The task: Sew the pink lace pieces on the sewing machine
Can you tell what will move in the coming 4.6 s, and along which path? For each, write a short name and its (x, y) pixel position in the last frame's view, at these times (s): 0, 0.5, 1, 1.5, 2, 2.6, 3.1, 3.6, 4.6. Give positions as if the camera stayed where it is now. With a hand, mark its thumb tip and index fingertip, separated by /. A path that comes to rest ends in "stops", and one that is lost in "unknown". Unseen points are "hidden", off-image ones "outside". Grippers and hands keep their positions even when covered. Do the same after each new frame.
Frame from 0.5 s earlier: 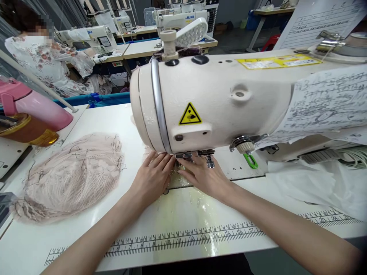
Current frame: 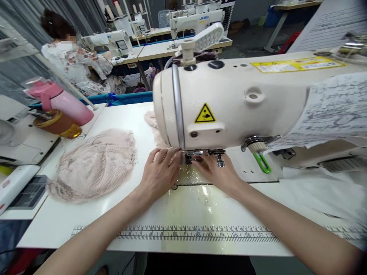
pink lace piece: (96, 164) (96, 164) (95, 161) (55, 172) (128, 243) (185, 200) (182, 191) (181, 189) (177, 176)
left hand: (178, 163)/(182, 154) (148, 149)/(149, 141) (120, 168)/(125, 172) (1, 164)/(29, 150) (133, 173)/(136, 167) (191, 187)/(199, 171) (186, 179)/(194, 162) (185, 176)/(191, 160) (186, 201)/(190, 195)
right hand: (197, 159)/(194, 157) (199, 164)/(197, 165) (199, 162)/(191, 158) (202, 161)/(192, 159) (196, 161)/(192, 155) (206, 161)/(195, 164) (203, 160)/(195, 162) (193, 163)/(193, 162) (206, 165)/(197, 168)

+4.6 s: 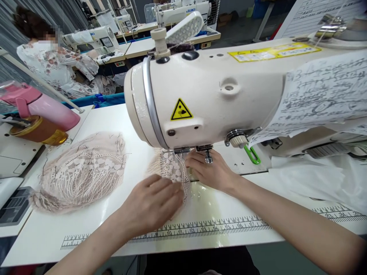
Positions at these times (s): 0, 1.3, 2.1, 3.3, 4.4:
pink lace piece: (168, 176) (164, 171) (164, 172) (169, 166) (171, 165)
left hand: (177, 199)/(181, 193) (169, 192)/(168, 193) (174, 205)/(171, 198) (174, 177)/(181, 165) (174, 178)/(181, 159)
right hand: (197, 161)/(188, 166) (187, 175)/(181, 177) (187, 179)/(182, 183) (189, 177)/(186, 181) (190, 171)/(185, 173)

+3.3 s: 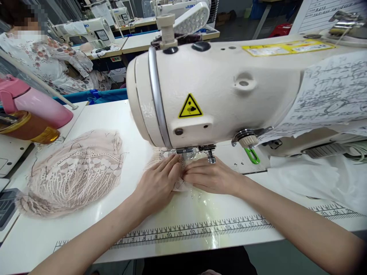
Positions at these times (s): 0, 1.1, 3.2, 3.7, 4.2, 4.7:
pink lace piece: (169, 166) (171, 165) (168, 163) (169, 161) (167, 158) (163, 157)
left hand: (174, 178)/(181, 165) (174, 178)/(181, 158) (171, 175)/(178, 158) (172, 174)/(181, 157) (173, 173)/(182, 163) (168, 172)/(179, 162)

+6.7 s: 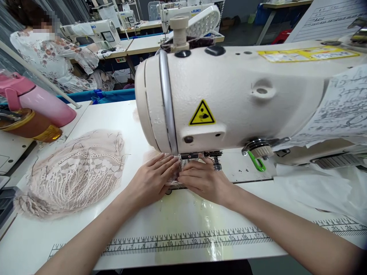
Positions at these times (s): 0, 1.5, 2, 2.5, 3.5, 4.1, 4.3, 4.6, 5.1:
pink lace piece: (168, 162) (169, 161) (170, 160) (168, 160) (166, 157) (163, 156) (162, 155) stops
left hand: (169, 178)/(182, 164) (177, 178)/(182, 161) (179, 177)/(185, 162) (174, 178)/(184, 165) (171, 175)/(179, 161) (175, 176)/(179, 159) stops

